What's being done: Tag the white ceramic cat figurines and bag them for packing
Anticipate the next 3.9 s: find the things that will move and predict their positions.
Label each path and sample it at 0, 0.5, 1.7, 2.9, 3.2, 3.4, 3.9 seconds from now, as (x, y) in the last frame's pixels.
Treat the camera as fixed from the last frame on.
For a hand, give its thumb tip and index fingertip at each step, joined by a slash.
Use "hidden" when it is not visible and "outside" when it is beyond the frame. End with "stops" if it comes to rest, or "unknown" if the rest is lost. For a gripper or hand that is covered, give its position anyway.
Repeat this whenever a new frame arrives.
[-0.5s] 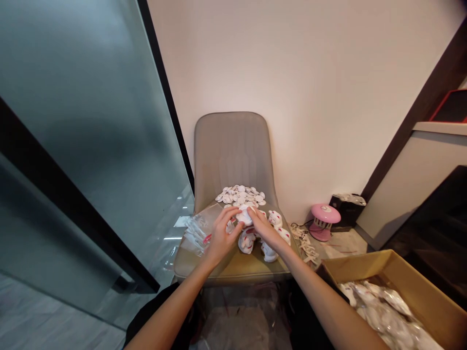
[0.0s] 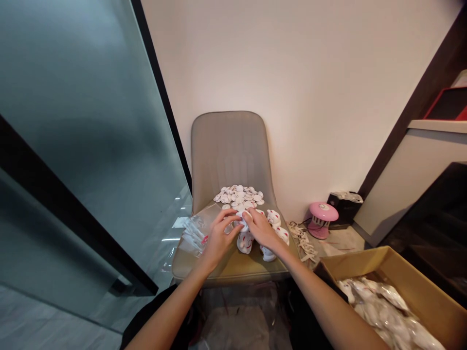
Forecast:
left hand: (241, 225)/(242, 220) (240, 225)/(239, 226) (235, 219)/(235, 225) stops
right hand: (244, 213)/(247, 221) (245, 212)/(244, 222) (240, 214)/(241, 214) (240, 212)/(238, 221) stops

